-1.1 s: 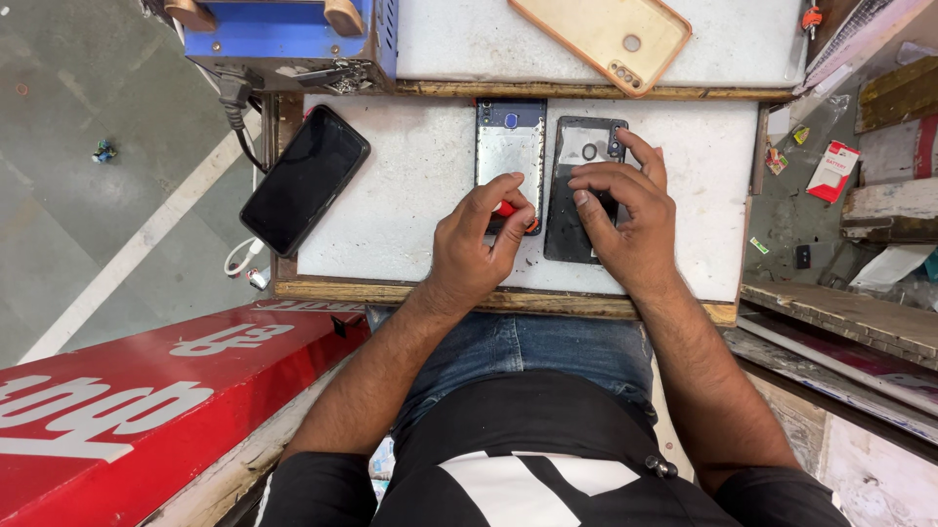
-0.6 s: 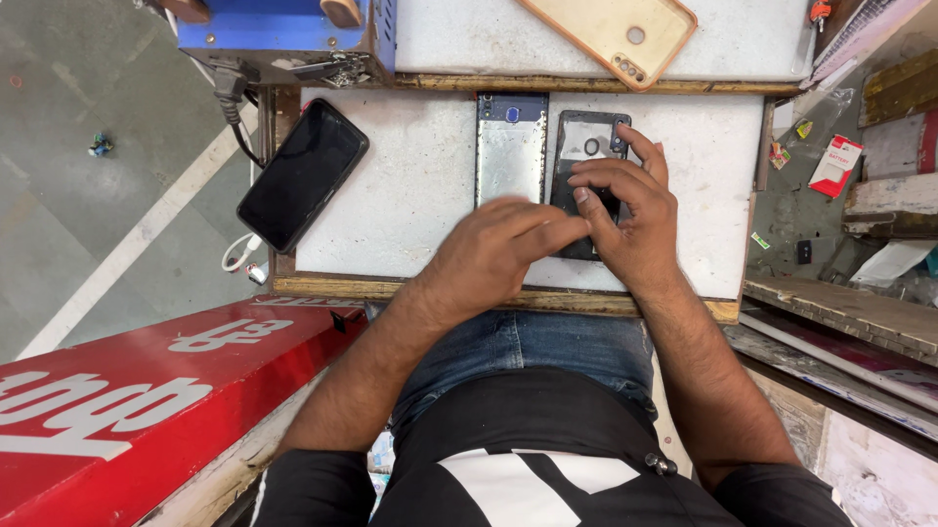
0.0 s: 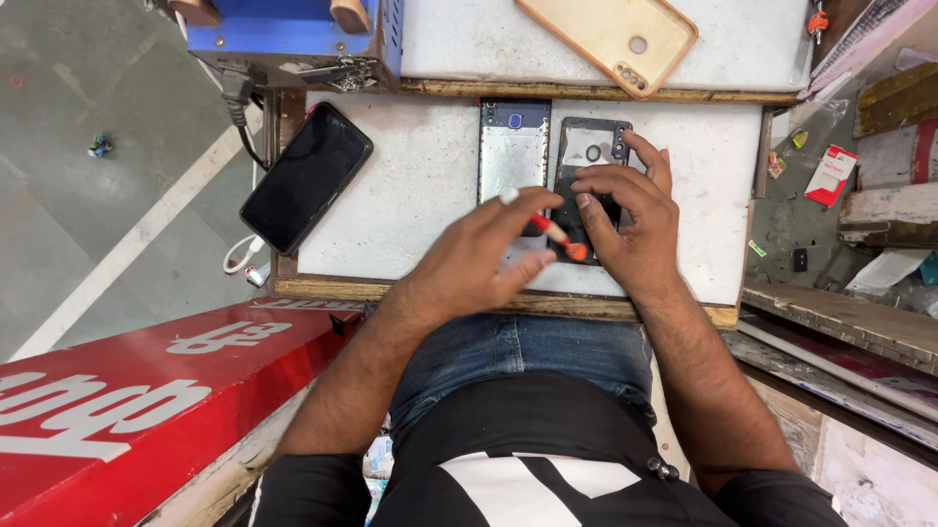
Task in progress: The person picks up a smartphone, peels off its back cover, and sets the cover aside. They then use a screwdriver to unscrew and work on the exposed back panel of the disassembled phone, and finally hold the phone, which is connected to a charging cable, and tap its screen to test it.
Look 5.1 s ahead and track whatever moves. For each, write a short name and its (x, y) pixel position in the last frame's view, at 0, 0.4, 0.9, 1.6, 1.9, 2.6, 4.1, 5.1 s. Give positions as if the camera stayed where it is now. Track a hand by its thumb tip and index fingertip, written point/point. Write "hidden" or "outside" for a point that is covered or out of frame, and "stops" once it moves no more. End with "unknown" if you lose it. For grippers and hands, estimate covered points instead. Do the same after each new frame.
red precision screwdriver: (545, 225) (515, 208) hidden hidden hidden (404, 170) (245, 207) (279, 226)
black smartphone in dark case: (306, 179) (306, 179) (306, 179) (306, 179) (306, 179) (306, 179) (317, 205) (309, 201)
left hand: (541, 252)/(548, 201) (533, 216)/(522, 165) (543, 229)/(560, 190) (548, 232)/(581, 203) (561, 225)/(564, 188) (427, 169)/(394, 123) (279, 200)/(235, 175) (333, 251)/(266, 178)
right hand: (580, 198)/(576, 190) (578, 200)/(574, 192) (576, 199)/(572, 192) (569, 203)/(567, 189) (566, 214)/(560, 198) (550, 235)/(553, 223) (553, 236)/(553, 207) (423, 244)/(400, 209)

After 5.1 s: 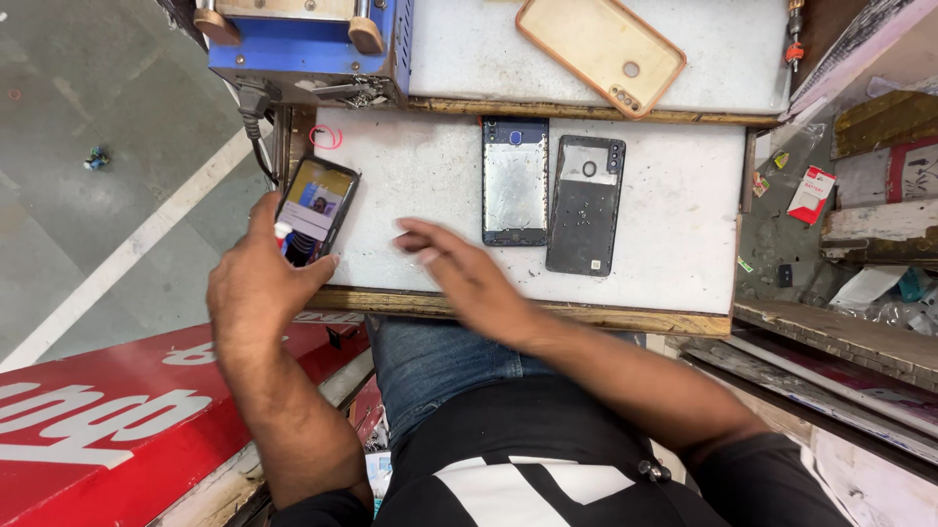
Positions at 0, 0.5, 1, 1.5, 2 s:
red precision screwdriver: (281, 239) (272, 266) (217, 260) (236, 255) (244, 241)
black smartphone in dark case: (314, 214) (302, 231) (306, 233) (307, 229) (312, 227)
left hand: (333, 264)/(269, 192) (320, 256)/(248, 207) (246, 237)/(217, 221) (266, 242)/(242, 235) (276, 221)/(256, 209)
right hand: (424, 256)/(402, 222) (337, 217)/(289, 238) (340, 212)/(287, 236) (341, 209)/(289, 231) (352, 207)/(298, 226)

